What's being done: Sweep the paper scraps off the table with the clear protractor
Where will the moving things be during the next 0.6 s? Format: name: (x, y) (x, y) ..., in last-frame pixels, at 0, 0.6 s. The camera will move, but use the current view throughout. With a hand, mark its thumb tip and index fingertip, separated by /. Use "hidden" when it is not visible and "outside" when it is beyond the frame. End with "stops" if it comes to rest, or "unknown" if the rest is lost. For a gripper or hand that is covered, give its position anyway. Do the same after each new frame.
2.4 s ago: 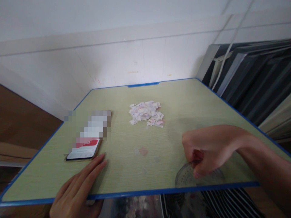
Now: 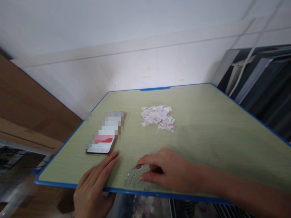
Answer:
clear plastic protractor: (145, 179) (144, 198)
right hand: (139, 180)/(134, 169) (140, 196)/(139, 185)

